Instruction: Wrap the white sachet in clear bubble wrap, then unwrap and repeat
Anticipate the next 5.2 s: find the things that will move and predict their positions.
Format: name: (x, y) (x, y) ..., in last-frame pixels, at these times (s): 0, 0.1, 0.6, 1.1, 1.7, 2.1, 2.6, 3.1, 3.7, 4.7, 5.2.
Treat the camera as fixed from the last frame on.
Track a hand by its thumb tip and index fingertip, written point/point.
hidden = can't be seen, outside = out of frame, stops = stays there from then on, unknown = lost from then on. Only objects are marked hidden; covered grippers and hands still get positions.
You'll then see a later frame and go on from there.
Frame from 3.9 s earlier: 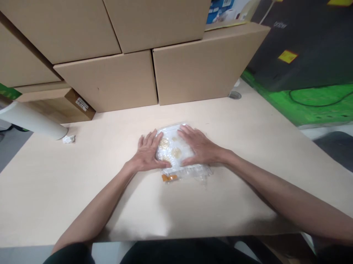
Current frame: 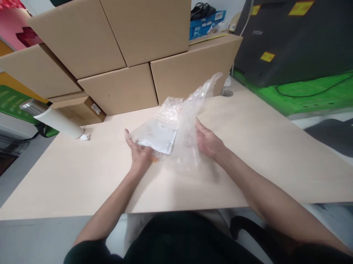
white sachet with yellow circles: (158, 138) (161, 138) (149, 130) (133, 150) (139, 150) (145, 144) (143, 144) (139, 139) (161, 140) (192, 129) (190, 132)
clear bubble wrap sheet: (178, 133) (182, 137) (183, 129) (178, 133) (186, 134) (185, 135) (183, 134) (180, 136) (182, 136) (193, 131) (191, 130)
left hand: (151, 145)/(129, 130) (154, 148)/(141, 128) (145, 144)/(145, 146) (121, 163)/(119, 169) (127, 156)/(126, 153) (128, 158)/(126, 149) (130, 158)/(130, 156) (128, 144)/(132, 142) (172, 152)/(175, 148) (206, 146)/(209, 135) (205, 151)/(210, 140)
right hand: (195, 118)/(187, 122) (192, 120)/(183, 124) (193, 133)/(197, 124) (209, 122)/(224, 107) (149, 154)/(147, 146) (153, 144)/(154, 136) (153, 142)/(155, 133) (147, 147)/(142, 146) (179, 141)/(173, 139) (215, 140)/(210, 140) (191, 128)/(205, 128)

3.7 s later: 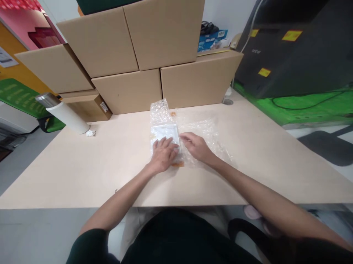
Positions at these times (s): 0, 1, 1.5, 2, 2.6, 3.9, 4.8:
white sachet with yellow circles: (165, 139) (196, 131) (193, 134) (190, 156) (173, 135) (172, 138) (172, 135)
clear bubble wrap sheet: (185, 138) (196, 134) (194, 133) (198, 163) (176, 142) (177, 148) (178, 142)
left hand: (176, 151)/(178, 148) (209, 147)/(212, 137) (207, 151)/(212, 142) (164, 127)/(179, 131) (165, 132)/(157, 121) (169, 157)/(167, 128) (172, 154)/(167, 130)
right hand: (184, 140)/(178, 139) (217, 142)/(213, 141) (195, 130)/(208, 130) (200, 142)/(196, 139) (178, 129)/(180, 122) (175, 156)/(171, 130) (187, 131)/(194, 124)

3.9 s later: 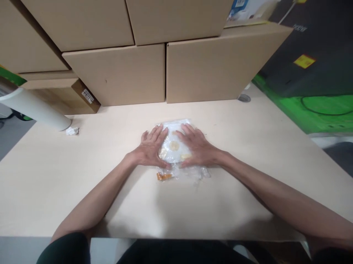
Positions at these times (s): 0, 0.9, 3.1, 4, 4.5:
white sachet with yellow circles: (175, 143) (176, 141) (157, 155) (160, 157) (161, 156)
clear bubble wrap sheet: (179, 152) (180, 144) (187, 152) (175, 151) (175, 151)
left hand: (171, 169)/(169, 129) (176, 168)/(170, 134) (157, 183)/(149, 160) (101, 175)/(94, 162) (144, 172)/(142, 172)
right hand: (178, 166)/(174, 132) (196, 137)/(203, 125) unknown

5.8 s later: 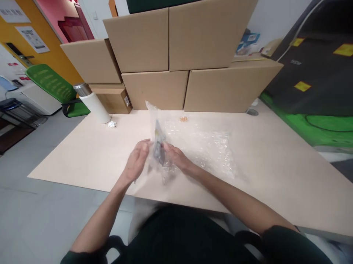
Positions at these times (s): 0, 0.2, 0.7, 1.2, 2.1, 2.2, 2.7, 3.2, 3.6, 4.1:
white sachet with yellow circles: (159, 143) (174, 144) (176, 147) (194, 147) (208, 142) (210, 142) (214, 165) (193, 145) (192, 146) (193, 148)
clear bubble wrap sheet: (188, 147) (193, 143) (193, 144) (202, 142) (205, 141) (207, 140) (212, 172) (194, 150) (194, 155) (195, 158)
left hand: (149, 146)/(154, 145) (173, 156)/(176, 149) (181, 160)/(177, 150) (188, 145)/(188, 138) (224, 168)/(223, 156) (223, 167)/(223, 155) (197, 143)/(202, 133) (187, 135)/(180, 126) (189, 159)/(184, 132) (189, 160)/(185, 132)
right hand: (164, 143)/(156, 148) (181, 138)/(169, 146) (183, 149)/(182, 152) unknown

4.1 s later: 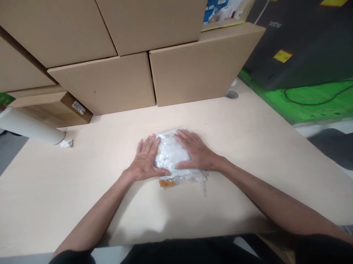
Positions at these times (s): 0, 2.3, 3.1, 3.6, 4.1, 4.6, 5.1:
white sachet with yellow circles: (173, 154) hidden (154, 170) (156, 171) (117, 170) (116, 172) (118, 179)
clear bubble wrap sheet: (179, 160) (168, 165) (158, 162) (162, 161) (166, 159) (144, 176) (153, 170)
right hand: (176, 168)/(172, 136) (190, 152)/(190, 142) (198, 144)/(203, 142) (198, 146)/(203, 141) (197, 147)/(203, 141) (137, 178)/(134, 167) (123, 170)/(120, 175)

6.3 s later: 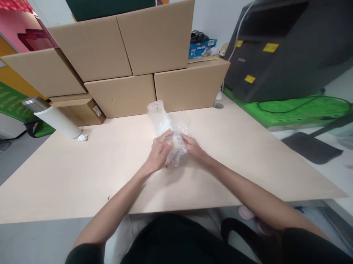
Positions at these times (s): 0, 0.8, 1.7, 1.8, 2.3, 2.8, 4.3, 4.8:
white sachet with yellow circles: (172, 142) (179, 140) (165, 147) (165, 147) (163, 145) (163, 142) (132, 150) (142, 155)
clear bubble wrap sheet: (173, 136) (179, 138) (171, 152) (171, 153) (170, 156) (170, 153) (157, 148) (161, 148)
left hand: (171, 142)/(173, 133) (185, 151)/(187, 141) (155, 139)/(151, 132) (157, 141)/(153, 135) (163, 168)/(155, 135) (164, 165)/(154, 135) (122, 151)/(115, 145) (117, 158)/(120, 158)
right hand: (175, 141)/(171, 138) (174, 133)/(179, 132) (165, 135)/(164, 127) (163, 143)/(162, 133) unknown

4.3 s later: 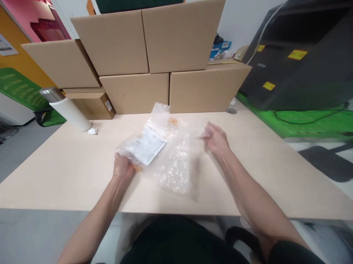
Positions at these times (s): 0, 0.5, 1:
white sachet with yellow circles: (148, 148) (158, 154) (158, 154)
clear bubble wrap sheet: (168, 148) (173, 149) (172, 156)
left hand: (133, 147)/(126, 141) (128, 154)/(130, 154) (114, 167)/(109, 166)
right hand: (205, 123)/(209, 125) (209, 123)/(215, 123) (206, 132)/(209, 134)

